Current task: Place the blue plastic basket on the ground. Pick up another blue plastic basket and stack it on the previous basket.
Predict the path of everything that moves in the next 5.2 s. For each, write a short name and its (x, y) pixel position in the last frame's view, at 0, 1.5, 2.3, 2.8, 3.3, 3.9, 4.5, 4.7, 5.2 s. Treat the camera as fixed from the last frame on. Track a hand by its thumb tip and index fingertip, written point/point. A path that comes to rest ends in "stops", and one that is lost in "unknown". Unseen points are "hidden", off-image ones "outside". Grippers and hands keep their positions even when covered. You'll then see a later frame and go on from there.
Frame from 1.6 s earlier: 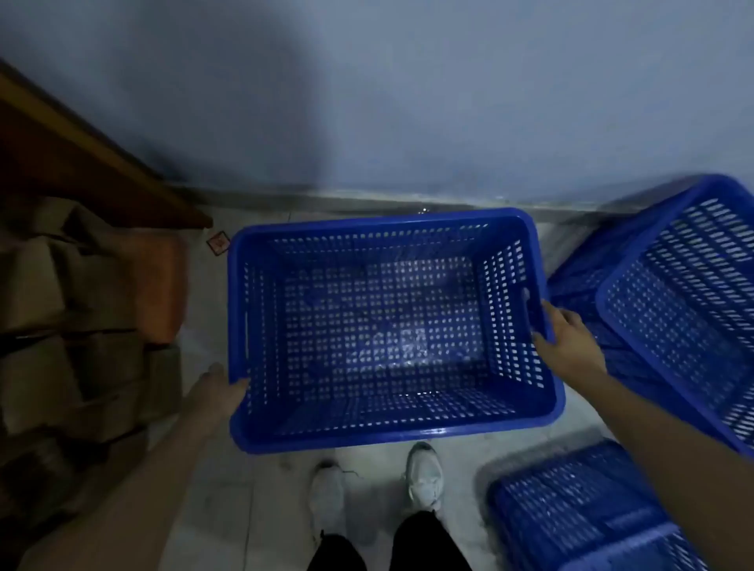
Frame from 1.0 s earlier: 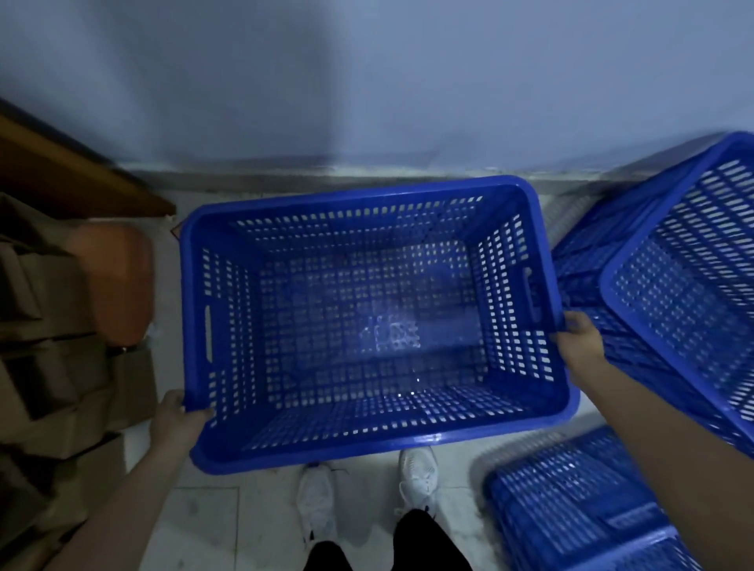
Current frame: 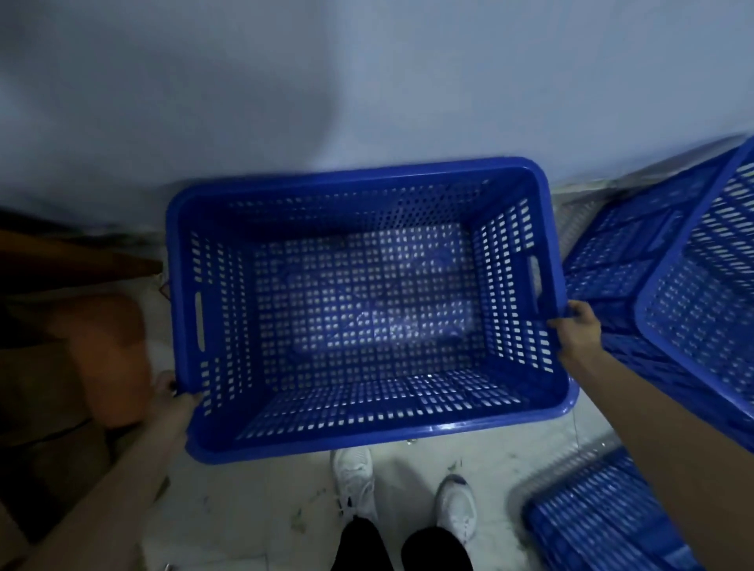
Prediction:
blue plastic basket: (371, 308) (361, 259) stops
blue plastic basket: (607, 524) (607, 524) (607, 524) (607, 524) outside outside outside outside outside
left hand: (207, 394)/(189, 381) (400, 364)/(374, 316) outside outside outside (714, 570)/(689, 536) outside outside outside
right hand: (548, 326)/(556, 311) (527, 415)/(558, 358) outside outside outside outside outside outside outside

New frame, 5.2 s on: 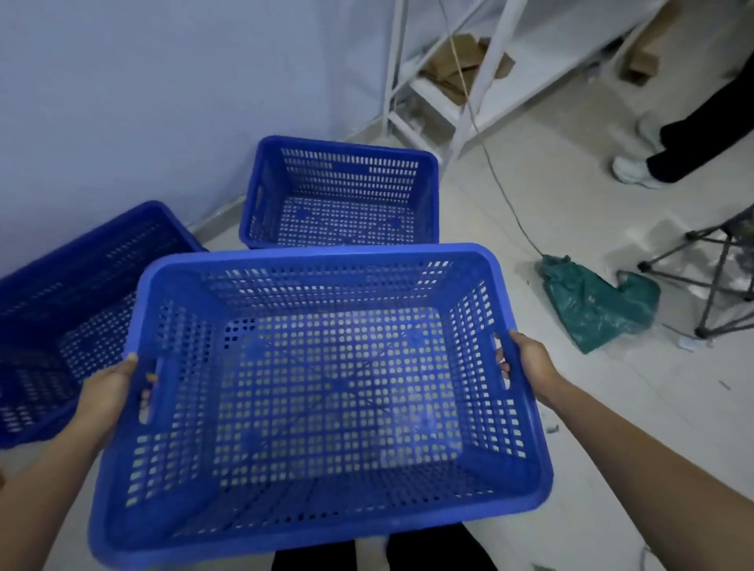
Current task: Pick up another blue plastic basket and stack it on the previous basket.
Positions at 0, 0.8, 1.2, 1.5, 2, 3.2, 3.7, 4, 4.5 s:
blue plastic basket: (333, 394) (108, 337) (37, 315) (31, 301) (27, 299) (35, 303) (42, 297) (49, 294) (37, 299)
left hand: (136, 356)/(154, 380) outside outside outside outside outside outside outside outside
right hand: (512, 331)/(501, 358) (215, 173)/(211, 201) (124, 152)/(120, 174) (103, 141)/(103, 164) (94, 147)/(97, 169) (93, 163)/(104, 186) (92, 158)/(95, 178) (97, 154)/(106, 179) (69, 150)/(97, 182)

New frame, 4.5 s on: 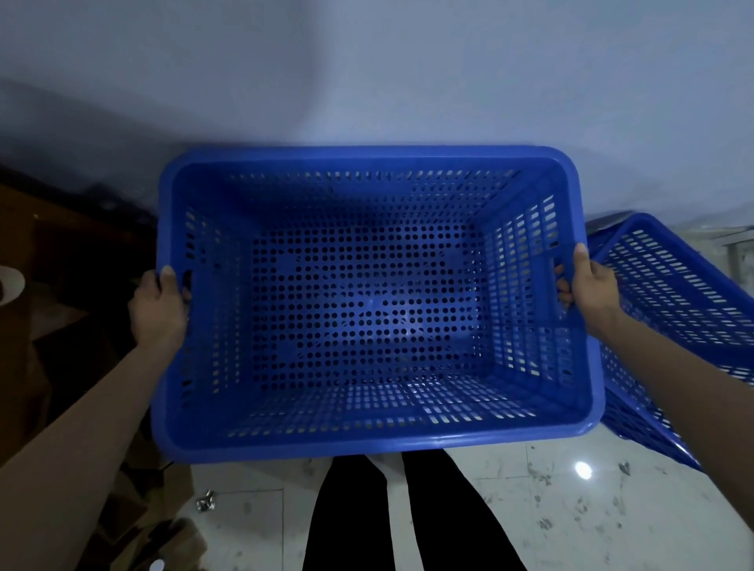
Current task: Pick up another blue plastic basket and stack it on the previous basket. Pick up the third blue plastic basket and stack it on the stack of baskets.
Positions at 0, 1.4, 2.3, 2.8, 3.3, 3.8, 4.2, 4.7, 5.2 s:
blue plastic basket: (375, 303) (381, 304) (382, 308) (380, 299) (381, 300) (381, 304) (384, 316) stops
left hand: (165, 262)/(179, 285) (172, 263)/(173, 280) (224, 260)/(169, 218) (235, 204)/(183, 155) (231, 203)/(183, 154) (213, 387)/(195, 360) (278, 373)/(249, 349) (311, 381)/(301, 370) (311, 376)/(300, 364)
right hand: (578, 241)/(560, 277) (573, 245)/(564, 269) (529, 268)/(572, 216) (500, 209)/(553, 146) (501, 219)/(552, 148) (555, 374)/(567, 353) (494, 363)/(516, 333) (499, 368)/(499, 378) (543, 387)/(541, 382)

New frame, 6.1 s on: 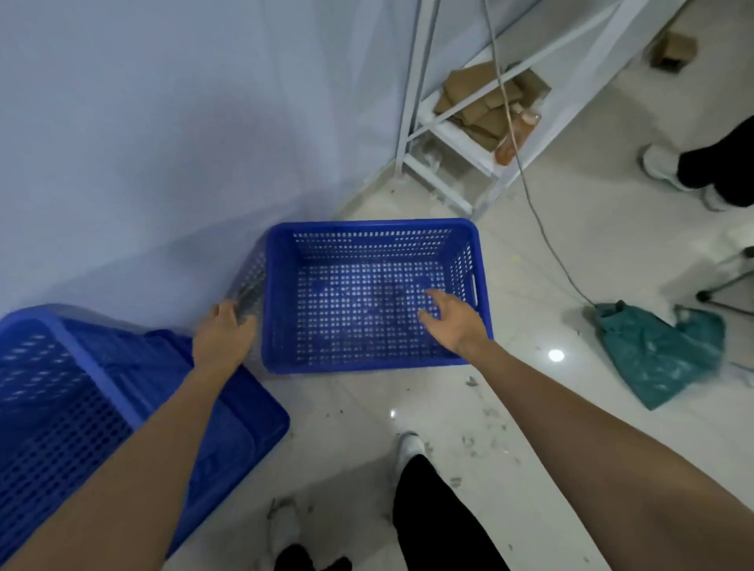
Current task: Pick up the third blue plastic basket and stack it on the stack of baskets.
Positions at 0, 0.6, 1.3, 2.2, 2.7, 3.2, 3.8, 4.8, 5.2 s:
blue plastic basket: (375, 297) (373, 297) (368, 304) (398, 309) (421, 330) (464, 344) (495, 410) outside outside
left hand: (253, 316)/(236, 310) (288, 290)/(275, 293) (278, 305)/(269, 304) (260, 288)/(254, 292) (253, 320)/(250, 331) (236, 350)/(231, 353) outside unknown
right hand: (420, 308)/(430, 287) (440, 290)/(452, 276) (476, 288)/(483, 286) (550, 265)/(553, 263) (611, 284)/(613, 278) (748, 311)/(745, 292) outside outside outside

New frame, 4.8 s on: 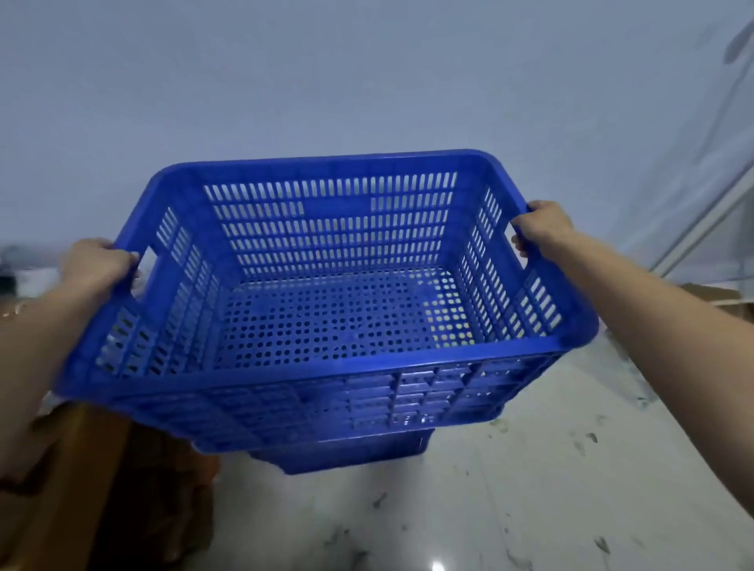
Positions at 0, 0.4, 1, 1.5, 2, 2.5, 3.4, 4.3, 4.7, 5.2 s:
blue plastic basket: (336, 300) (305, 295) (312, 296) (314, 311) (323, 304) (315, 302) (313, 304) (310, 306) (308, 304) (307, 296)
right hand: (522, 230)/(513, 225) (445, 219)/(443, 216) (443, 227)/(442, 220) (440, 247)/(439, 245) (447, 242)/(447, 241) (443, 243)/(443, 241) (440, 246)/(446, 241) (436, 249)/(447, 248) (435, 254)/(450, 248) (457, 302)/(468, 294)

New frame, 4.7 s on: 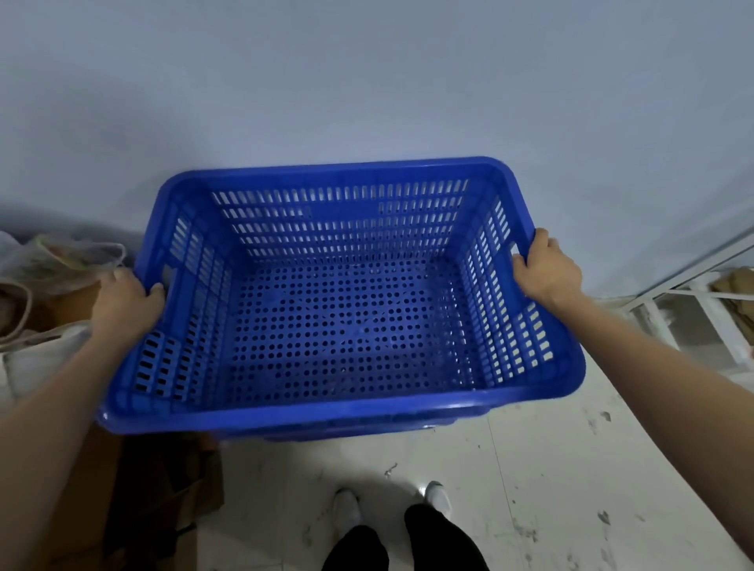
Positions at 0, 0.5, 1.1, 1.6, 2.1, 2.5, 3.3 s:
blue plastic basket: (344, 304) (347, 301) (348, 298) (354, 302) (351, 318) (350, 315) (345, 308)
left hand: (158, 285)/(131, 286) (128, 357)/(102, 363) (131, 352)/(112, 361) (193, 227)/(159, 198) (197, 217)/(170, 182) (273, 199)/(270, 159) (164, 346)/(157, 321)
right hand: (518, 251)/(537, 242) (550, 326)/(564, 315) (548, 323)/(565, 314) (483, 225)/(515, 184) (483, 207)/(502, 159) (404, 208)/(416, 155) (515, 323)/(516, 310)

